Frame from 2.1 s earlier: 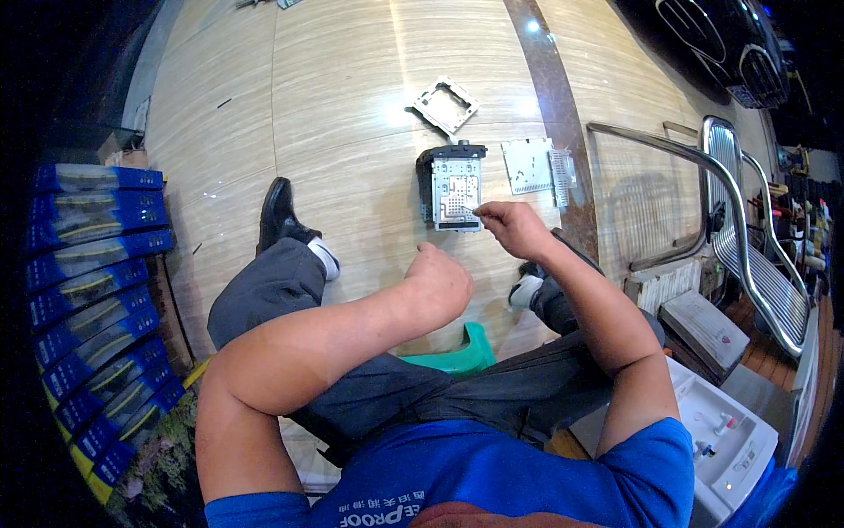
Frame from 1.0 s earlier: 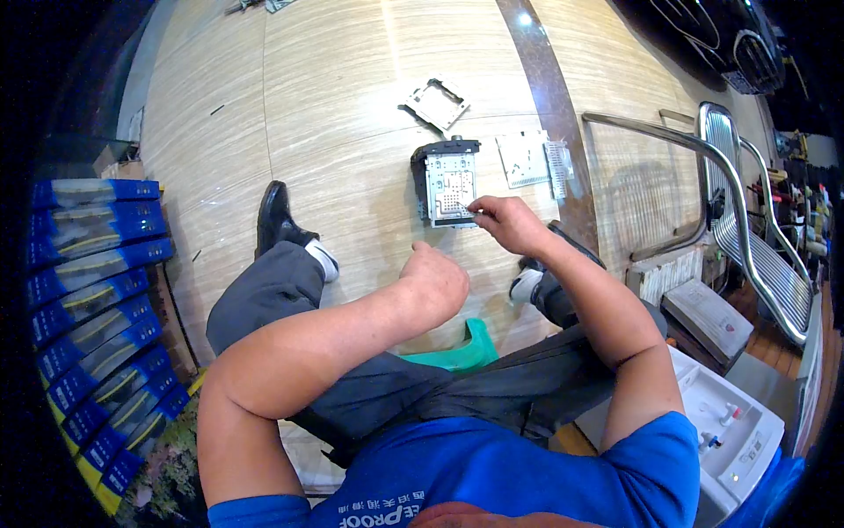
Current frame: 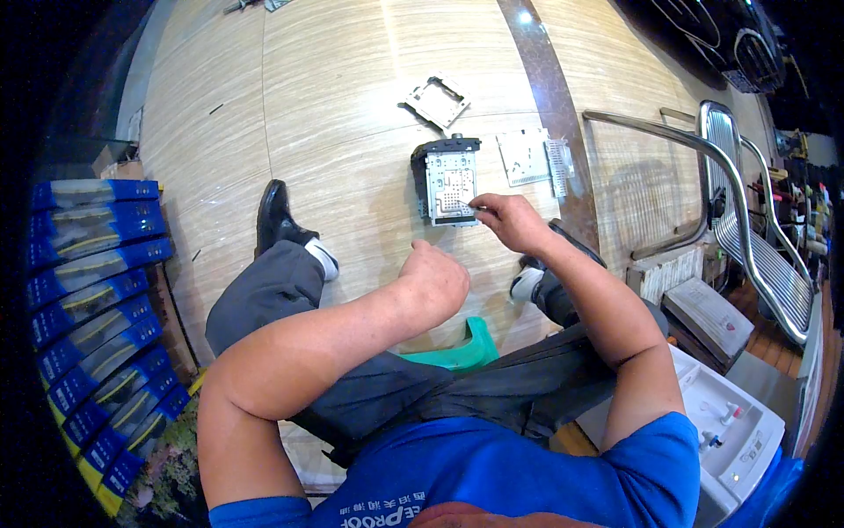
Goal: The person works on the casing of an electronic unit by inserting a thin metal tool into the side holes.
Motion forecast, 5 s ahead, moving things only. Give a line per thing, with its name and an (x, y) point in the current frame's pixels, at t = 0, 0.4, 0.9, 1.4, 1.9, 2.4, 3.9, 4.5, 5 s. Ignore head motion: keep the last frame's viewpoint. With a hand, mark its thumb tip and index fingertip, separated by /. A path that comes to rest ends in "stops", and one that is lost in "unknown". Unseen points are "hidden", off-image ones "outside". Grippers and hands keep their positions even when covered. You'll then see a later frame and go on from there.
left hand: (443, 287)/(442, 282) (445, 286)/(442, 283) (444, 288)/(442, 283) (443, 289)/(443, 282) (447, 286)/(443, 285) (446, 287)/(443, 286) (458, 290)/(455, 288) (481, 282)/(477, 278) (470, 283)/(467, 279)

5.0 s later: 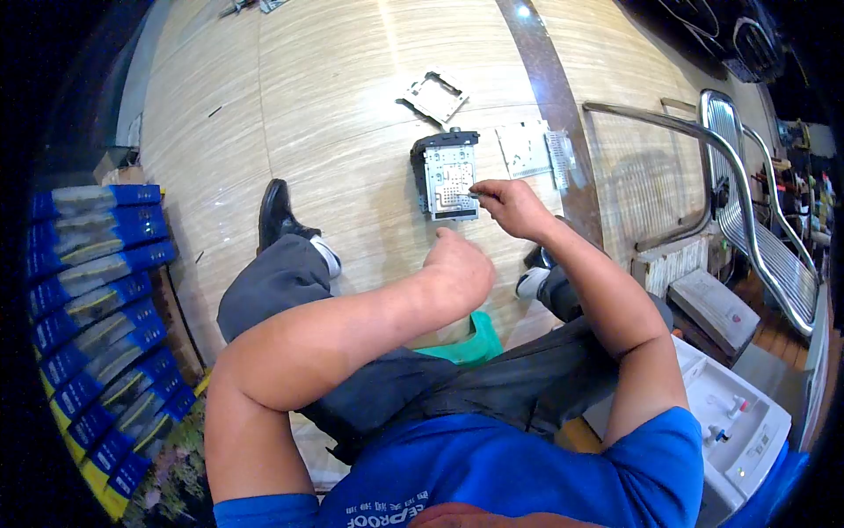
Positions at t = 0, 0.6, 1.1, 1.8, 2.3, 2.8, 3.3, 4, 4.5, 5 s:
left hand: (470, 277)/(467, 273) (462, 276)/(459, 274) (463, 277)/(460, 275) (463, 284)/(462, 278) (469, 284)/(465, 283) (463, 285)/(461, 281) (464, 282)/(462, 279) (463, 285)/(461, 282) stops

